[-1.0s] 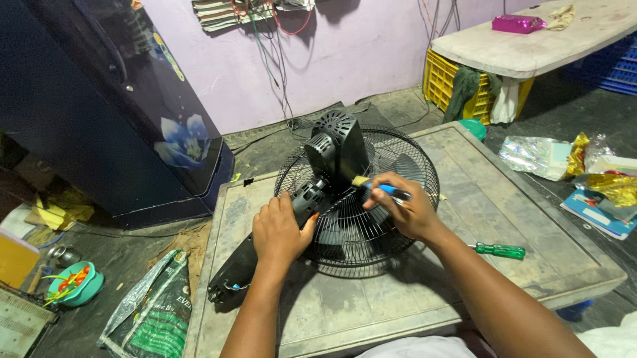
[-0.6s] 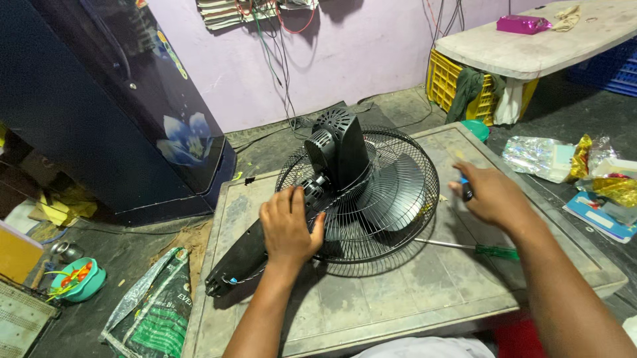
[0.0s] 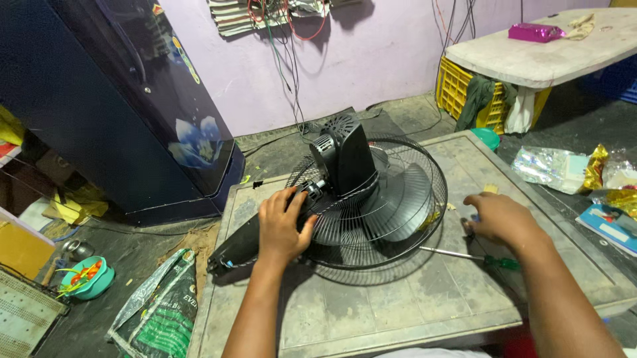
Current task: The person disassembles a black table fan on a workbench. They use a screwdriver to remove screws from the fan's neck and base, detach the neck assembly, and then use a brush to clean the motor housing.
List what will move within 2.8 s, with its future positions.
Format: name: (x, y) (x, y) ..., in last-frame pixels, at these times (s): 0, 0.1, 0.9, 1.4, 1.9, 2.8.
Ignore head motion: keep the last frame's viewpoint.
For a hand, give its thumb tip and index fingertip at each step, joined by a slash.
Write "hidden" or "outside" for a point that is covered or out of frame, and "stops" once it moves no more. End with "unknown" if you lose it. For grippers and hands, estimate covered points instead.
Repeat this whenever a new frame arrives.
blue-handled paint brush: (478, 212) (478, 216) (516, 180) (490, 207) (464, 208) (397, 159)
left hand: (313, 217)/(302, 192) (300, 213)/(290, 190) (354, 237)/(340, 202) (313, 224)/(307, 200) (298, 213)/(280, 197) (281, 209)/(278, 206)
right hand: (471, 225)/(469, 203) (481, 230)/(469, 204) (487, 181)/(490, 176) (465, 208)/(454, 212) (446, 204)/(432, 212) (383, 172)/(379, 164)

